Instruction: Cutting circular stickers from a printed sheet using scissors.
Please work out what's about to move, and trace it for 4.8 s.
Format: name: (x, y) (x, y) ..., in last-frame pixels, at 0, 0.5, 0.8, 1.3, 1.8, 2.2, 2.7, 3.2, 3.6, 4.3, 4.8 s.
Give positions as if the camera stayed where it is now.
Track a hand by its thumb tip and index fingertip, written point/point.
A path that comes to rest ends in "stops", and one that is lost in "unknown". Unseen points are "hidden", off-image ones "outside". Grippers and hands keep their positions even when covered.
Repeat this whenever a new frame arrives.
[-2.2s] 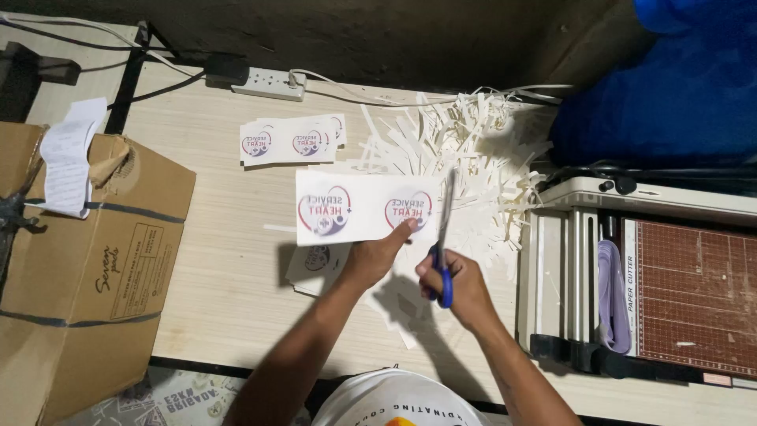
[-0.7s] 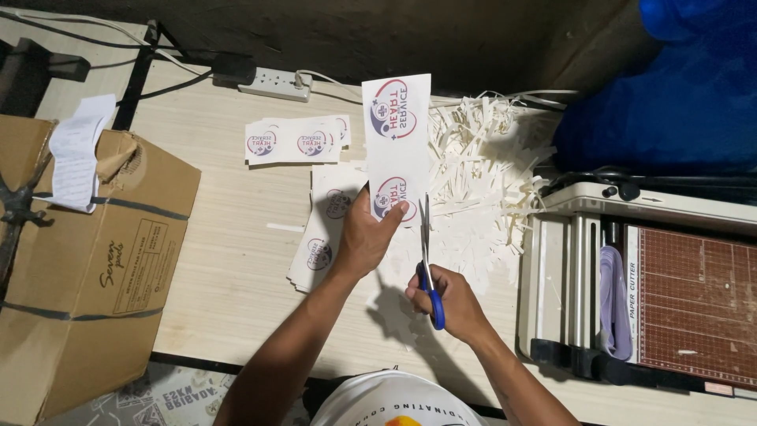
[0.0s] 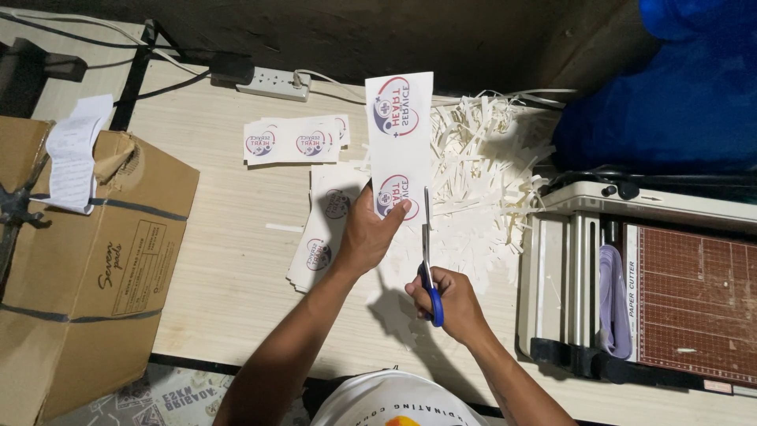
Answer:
blue-handled scissors: (426, 260) (434, 251) (433, 250) (442, 244) (443, 243) (451, 232) (451, 232) (454, 231) (455, 231) (451, 247) (479, 221)
white sheet with two heart logos: (399, 149) (412, 163) (411, 164) (421, 183) (420, 185) (426, 196) (426, 197) (427, 203) (428, 204) (401, 244) (404, 248)
left hand: (410, 202)/(404, 185) (418, 215)/(412, 198) (418, 216)/(412, 200) (424, 233)/(419, 217) (424, 233)/(418, 219) (427, 243)/(422, 231) (428, 247)/(424, 231) (425, 254)/(428, 238) (428, 257)/(425, 241) (389, 224)/(393, 222) (372, 245)/(375, 240)
right hand: (408, 286)/(415, 296) (414, 275)/(417, 281) (412, 273)/(420, 283) (418, 264)/(421, 269) (418, 264)/(428, 277) (425, 248)/(424, 254) (426, 248)/(425, 256) (427, 246)/(425, 246) (428, 245)/(428, 248) (434, 280)/(443, 279) (453, 240)/(456, 242)

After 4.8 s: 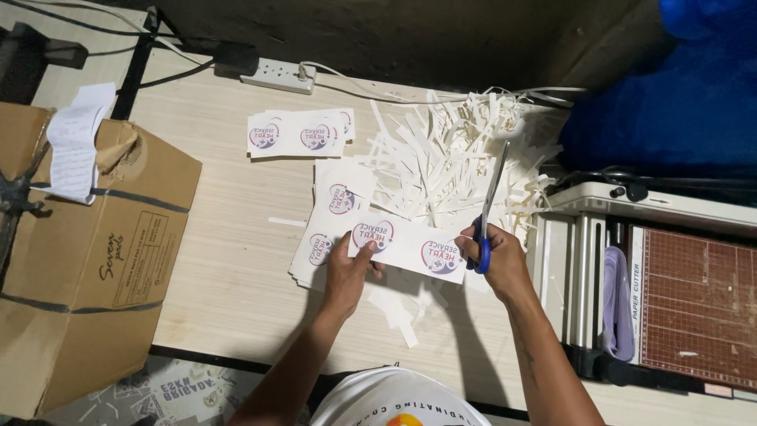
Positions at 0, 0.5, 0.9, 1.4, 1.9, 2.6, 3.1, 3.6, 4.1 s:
blue-handled scissors: (484, 220) (461, 237) (451, 246) (434, 260) (431, 270) (450, 241) (448, 241) (422, 270) (425, 270)
white sheet with two heart logos: (408, 246) (315, 153) (294, 131) (296, 143) stops
white sheet with two heart logos: (330, 224) (330, 224) (330, 224) (330, 224) (328, 226) (372, 219) (364, 230) (350, 210) (352, 212)
left hand: (376, 242)/(379, 237) (292, 168)/(286, 162) (272, 140)/(268, 138) (327, 221)/(303, 205) (311, 224)/(302, 224) (366, 246)/(360, 257) (397, 247)/(394, 244) (403, 219)/(395, 211) (405, 221)/(403, 214)
right hand: (457, 239)/(460, 241) (440, 257)/(444, 262) (432, 266)/(437, 274) (417, 280)/(425, 288) (415, 289)/(422, 295) (421, 258)/(424, 261) (424, 264)/(430, 262) (401, 301)/(409, 298) (411, 298)/(411, 302)

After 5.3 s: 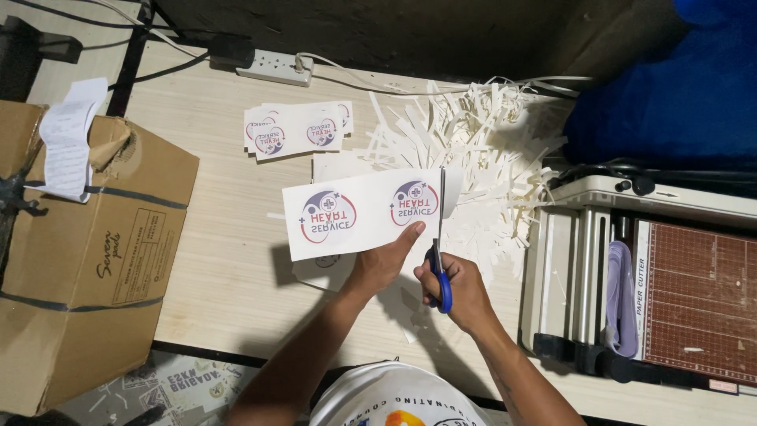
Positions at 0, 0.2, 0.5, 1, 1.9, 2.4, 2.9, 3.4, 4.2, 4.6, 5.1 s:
blue-handled scissors: (438, 248) (439, 248) (479, 230) (467, 229) (426, 260) (426, 259) (430, 253) (433, 248) (443, 238) (445, 237) (450, 229)
white sheet with two heart logos: (370, 212) (370, 211) (393, 203) (415, 189) (395, 148) (395, 147) (400, 154) (404, 162) (413, 179) (417, 183) (422, 193)
left hand: (421, 226)/(418, 219) (421, 227)/(417, 219) (410, 256)/(411, 244) (419, 232)/(414, 220) (399, 199)/(395, 186) (401, 198)/(396, 183) (405, 207)/(401, 190) (407, 211)/(403, 193) (414, 229)/(408, 213) (416, 233)/(409, 219) (419, 241)/(412, 226)
right hand: (417, 270)/(422, 279) (418, 272)/(424, 280) (447, 248)/(447, 239) (436, 244)/(443, 247) (408, 289)/(412, 289) (410, 284)/(415, 291) (411, 278)/(417, 286) (413, 270)/(419, 280) (417, 258)/(419, 263) (421, 254)/(427, 264) (426, 240)/(424, 243)

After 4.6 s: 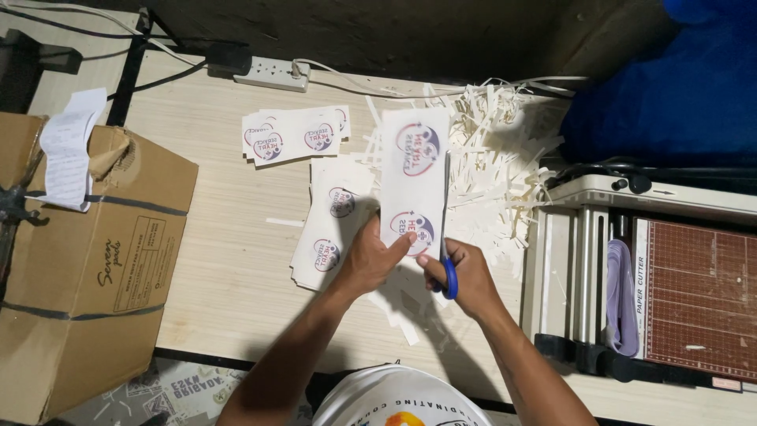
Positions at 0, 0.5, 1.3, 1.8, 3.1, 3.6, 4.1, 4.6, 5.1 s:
blue-handled scissors: (444, 239) (448, 231) (456, 226) (516, 191) (429, 257) (429, 255) (437, 246) (438, 244) (479, 227)
white sheet with two heart logos: (414, 186) (419, 195) (426, 207) (435, 236) (354, 202) (354, 202) (369, 212) (369, 211) (401, 209)
left hand: (414, 236)/(407, 221) (417, 243)/(411, 229) (423, 255)/(416, 237) (413, 276)/(410, 245) (405, 203)/(403, 195) (407, 203)/(407, 199) (418, 217)/(417, 207) (419, 217)/(417, 208) (415, 255)/(418, 238)
right hand: (419, 257)/(426, 267) (424, 243)/(422, 246) (429, 237)/(431, 245) (479, 203)/(485, 210) (408, 287)/(413, 283) (412, 281)/(416, 287) (416, 268)/(422, 275) (415, 266)/(423, 276) (446, 247)/(449, 244)

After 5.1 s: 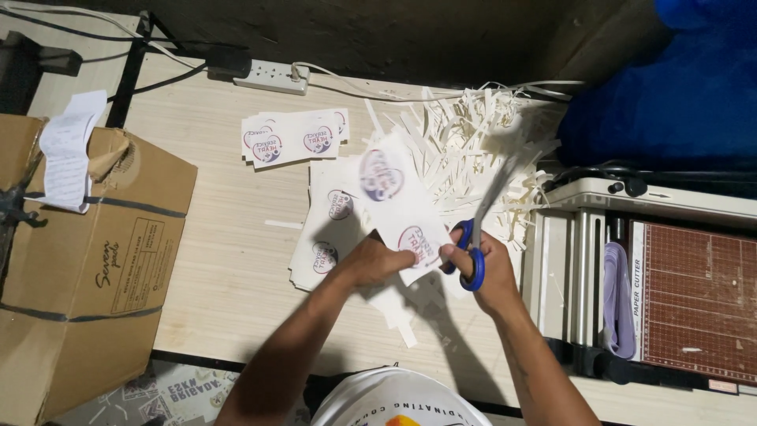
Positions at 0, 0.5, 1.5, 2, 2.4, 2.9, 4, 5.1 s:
blue-handled scissors: (477, 228) (461, 230) (422, 259) (426, 255) (432, 249) (433, 248) (451, 234) (453, 231)
white sheet with two heart logos: (399, 211) (414, 189) (389, 146) (399, 152) (407, 160) (408, 162) (425, 198) (425, 211)
left hand: (413, 257)/(415, 240) (419, 233)/(412, 219) (401, 199)/(395, 186) (407, 205)/(401, 190) (414, 213)/(407, 197) (415, 216)/(408, 200) (425, 246)/(421, 230) (428, 258)/(425, 239)
right hand: (444, 248)/(447, 245) (432, 249)/(438, 248) (408, 288)/(411, 292) (408, 282)/(412, 288) (412, 274)/(415, 280) (411, 272)/(419, 280) (425, 247)/(422, 250) (428, 245)/(428, 249)

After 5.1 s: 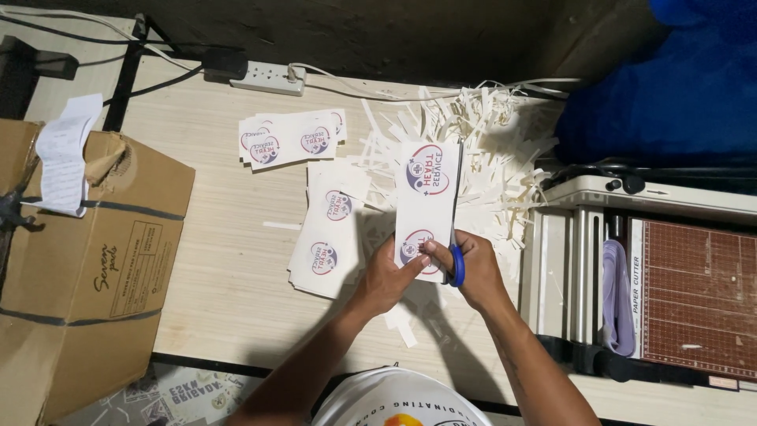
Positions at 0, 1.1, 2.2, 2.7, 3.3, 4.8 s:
blue-handled scissors: (453, 230) (459, 230) (433, 250) (433, 257) (429, 260) (446, 225)
white sheet with two heart logos: (425, 209) (349, 205) (275, 138) stops
white sheet with two heart logos: (330, 232) (330, 232) (330, 232) (330, 232) (330, 232) (360, 224)
left hand: (428, 257)/(425, 238) (318, 217)/(320, 208) (303, 180)/(293, 170) (396, 237)/(397, 216) (320, 223)/(293, 209) (391, 244)/(390, 235)
right hand: (427, 244)/(428, 248) (439, 251)/(441, 252) (414, 268)/(419, 273) (416, 275)/(420, 280) (412, 279)/(419, 286) (418, 249)/(424, 249)

